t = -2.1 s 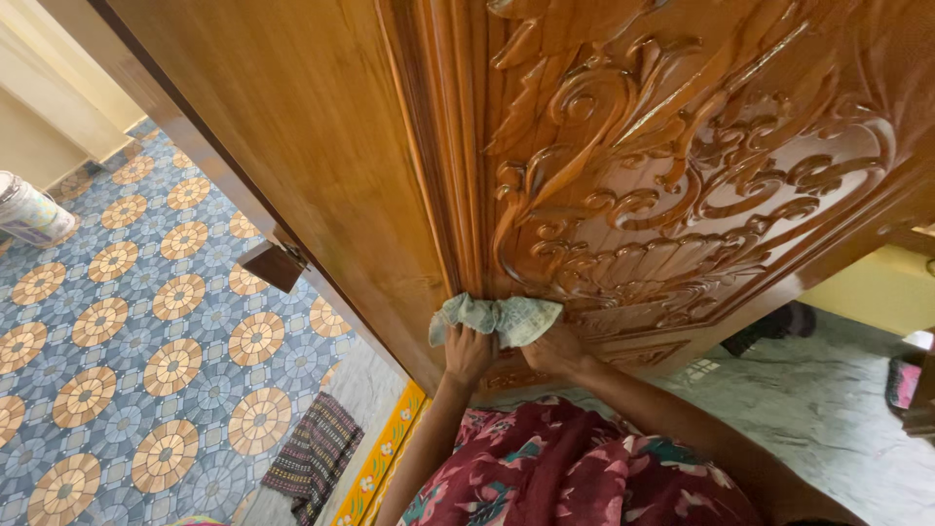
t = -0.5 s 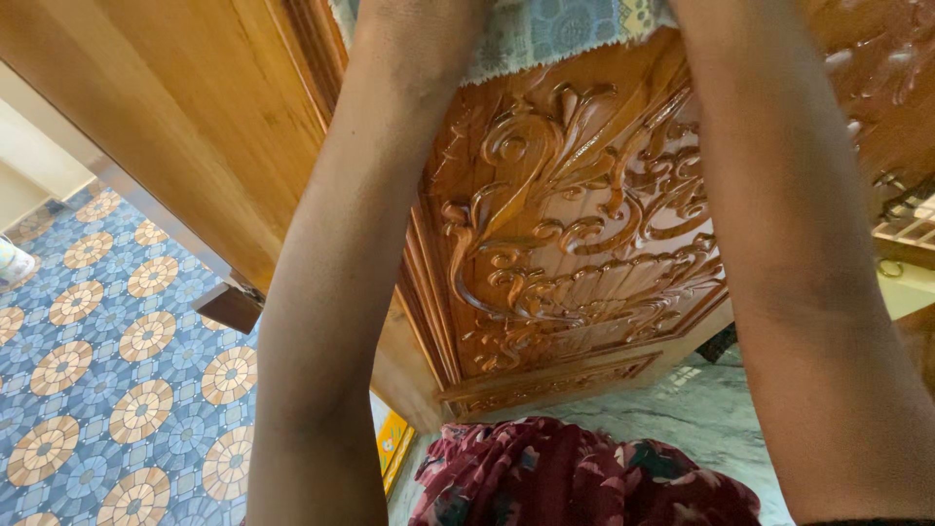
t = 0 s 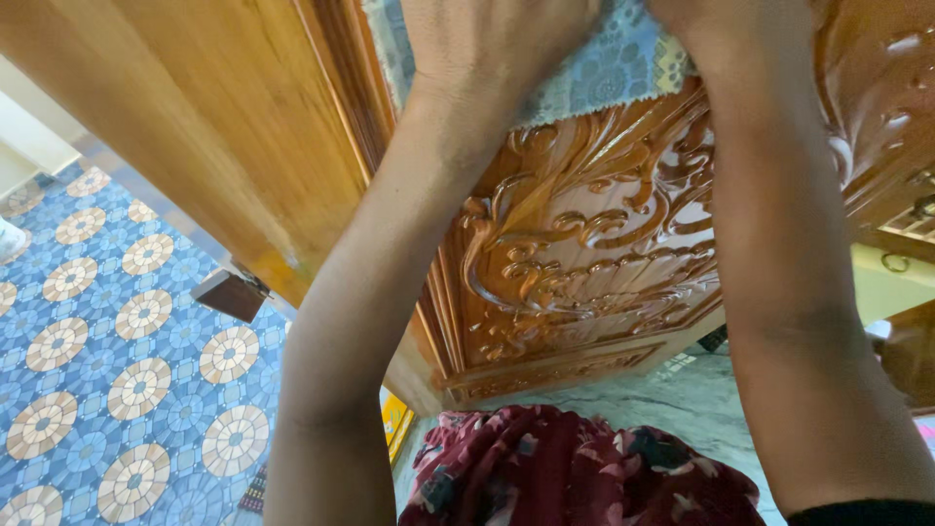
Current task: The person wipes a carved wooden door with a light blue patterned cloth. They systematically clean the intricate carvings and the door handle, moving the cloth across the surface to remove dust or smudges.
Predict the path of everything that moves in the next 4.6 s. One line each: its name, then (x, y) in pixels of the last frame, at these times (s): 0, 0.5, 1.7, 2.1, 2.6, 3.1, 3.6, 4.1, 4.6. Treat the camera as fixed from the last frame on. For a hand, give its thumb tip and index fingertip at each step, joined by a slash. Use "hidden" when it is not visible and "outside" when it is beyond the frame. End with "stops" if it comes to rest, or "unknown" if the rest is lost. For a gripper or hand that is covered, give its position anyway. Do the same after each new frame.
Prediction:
light blue patterned cloth: hidden (578, 81) (567, 244) (569, 266) (566, 275) (556, 281) (504, 272) (511, 259) (514, 260)

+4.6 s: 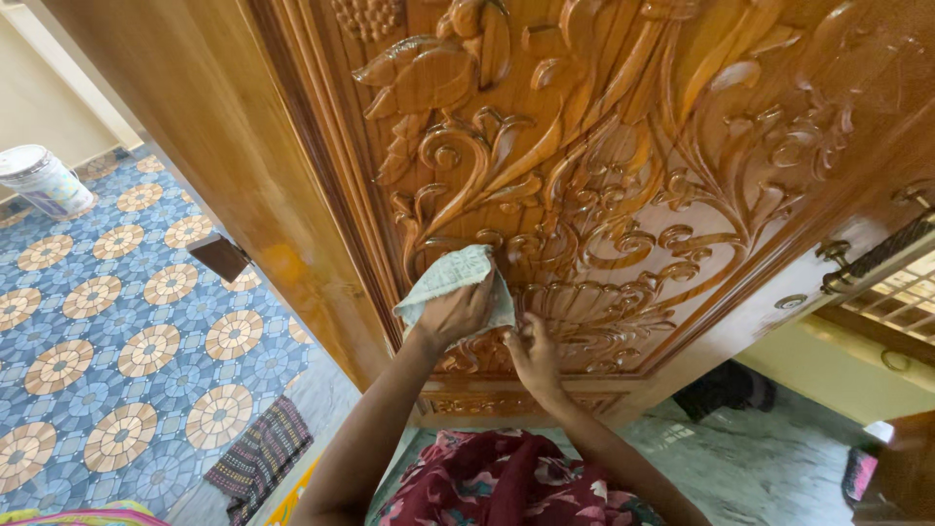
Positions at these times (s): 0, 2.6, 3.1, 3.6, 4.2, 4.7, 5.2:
light blue patterned cloth: (459, 291) outside (547, 99) (500, 214) (476, 285) (475, 317) (497, 328)
left hand: (490, 292)/(492, 265) outside (525, 121)/(541, 47) (492, 224)/(486, 184) (475, 295)/(471, 268) (472, 333)/(473, 309) (485, 351)/(479, 322)
right hand: (508, 335)/(524, 315) outside (562, 104)/(578, 28) (511, 223)/(516, 190) (480, 294)/(481, 273) (482, 333)/(480, 313) (506, 354)/(521, 335)

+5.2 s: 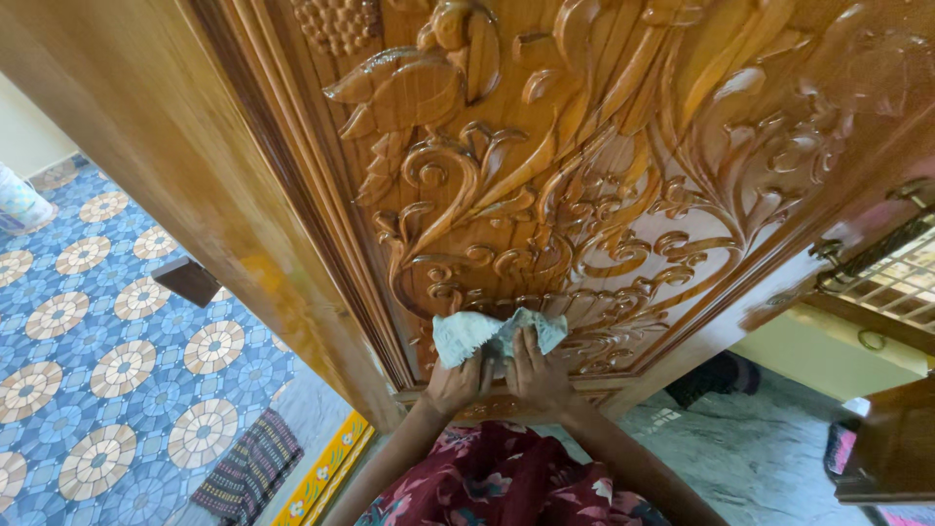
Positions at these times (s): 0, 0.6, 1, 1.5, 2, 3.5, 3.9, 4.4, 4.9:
light blue patterned cloth: (498, 336) (621, 114) (613, 84) (606, 52) (582, 135) (516, 303) (505, 328) (502, 342) (545, 331)
left hand: (489, 360)/(482, 331) (584, 176)/(569, 113) unknown
right hand: (507, 361)/(522, 341) (618, 173)/(687, 116) unknown

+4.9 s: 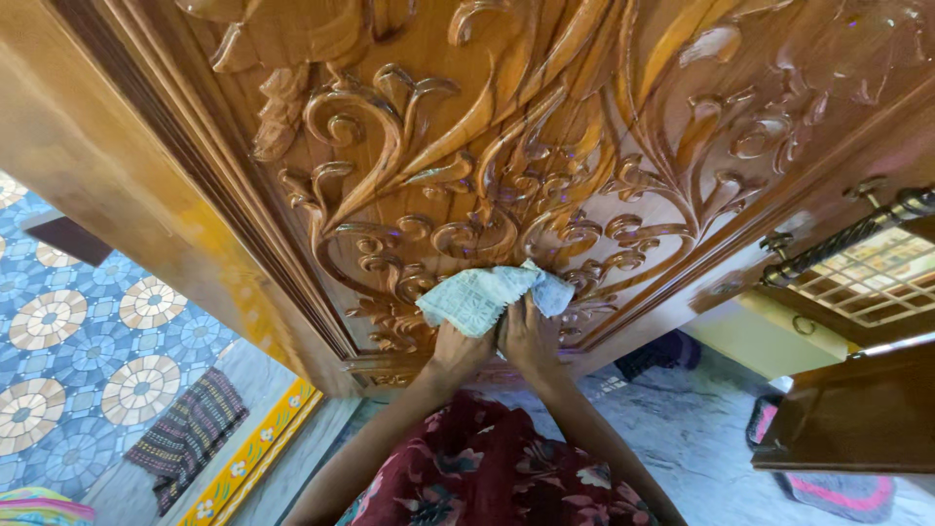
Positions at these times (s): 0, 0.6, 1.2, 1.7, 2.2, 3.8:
light blue patterned cloth: (494, 297) (547, 302) (744, 57) (675, 132) outside outside
left hand: (493, 324)/(500, 299) (541, 328)/(549, 306) outside (636, 186)/(656, 145) (775, 80)/outside unknown
right hand: (509, 316)/(513, 294) (551, 317)/(575, 291) outside (666, 159)/(708, 120) (839, 29)/outside outside

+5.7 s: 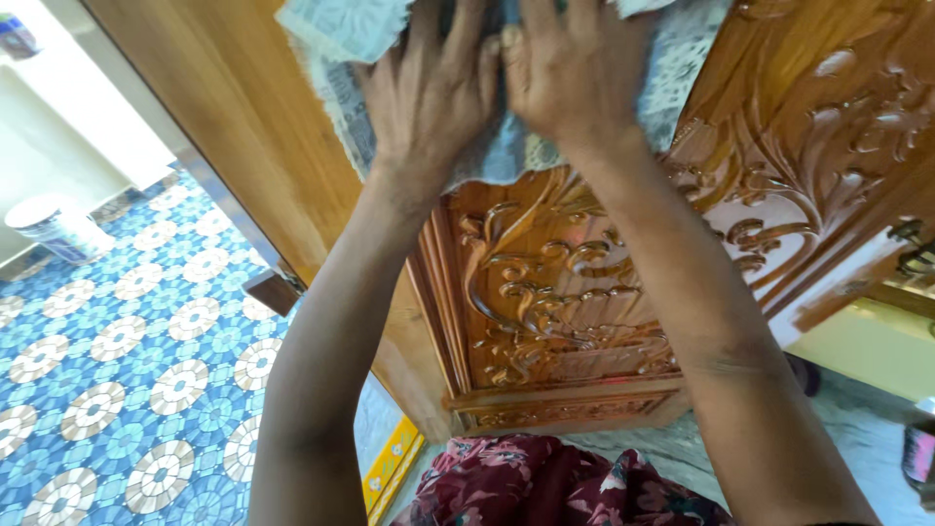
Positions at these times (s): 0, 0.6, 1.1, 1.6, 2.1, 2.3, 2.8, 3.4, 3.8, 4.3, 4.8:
light blue patterned cloth: (501, 66) (434, 86) (495, 84) (607, 70) (784, 20) (803, 21) (808, 33) (723, 71) (632, 84) (458, 129) (344, 141)
left hand: (487, 43)/outside (418, 95)/(359, 25) (497, 108)/(461, 47) (610, 89)/(617, 18) (768, 44)/outside (818, 35)/outside (837, 2)/outside (731, 64)/outside (626, 99)/(635, 36) (434, 123)/(419, 66) (311, 149)/(267, 101)

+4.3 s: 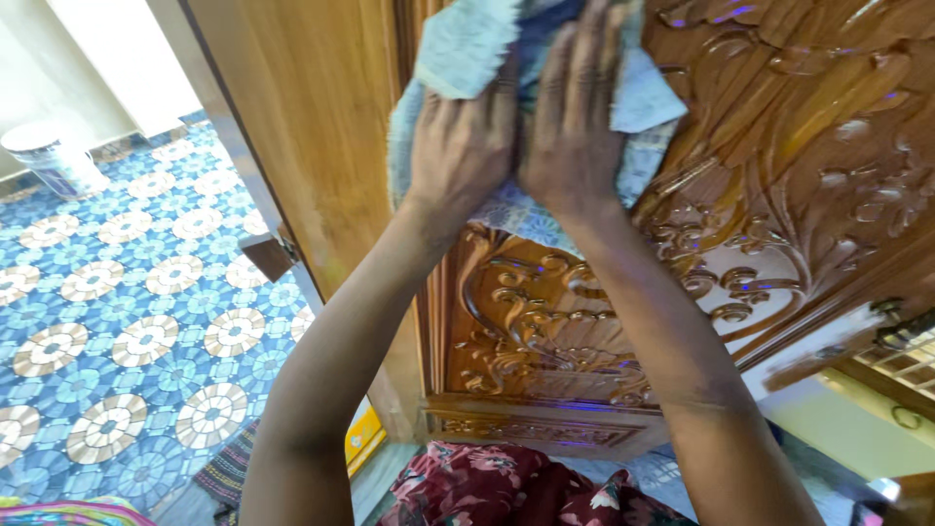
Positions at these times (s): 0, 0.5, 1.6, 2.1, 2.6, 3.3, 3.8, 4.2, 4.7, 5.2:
light blue patterned cloth: (526, 117) (412, 107) (520, 105) (605, 103) (724, 93) (795, 100) (727, 89) (647, 93) (561, 82) (500, 83)
left hand: (503, 107)/(503, 46) (377, 110)/(347, 54) (525, 108)/(493, 30) (622, 107)/(623, 24) (735, 81)/(755, 5) (796, 96)/(860, 21) unknown
right hand: (534, 94)/(572, 28) (413, 110)/(407, 42) (544, 112)/(542, 39) (635, 116)/(657, 43) (756, 78)/(830, 2) (808, 139)/(885, 65) (795, 30)/outside (683, 65)/(729, 2) (577, 76)/outside (516, 83)/outside

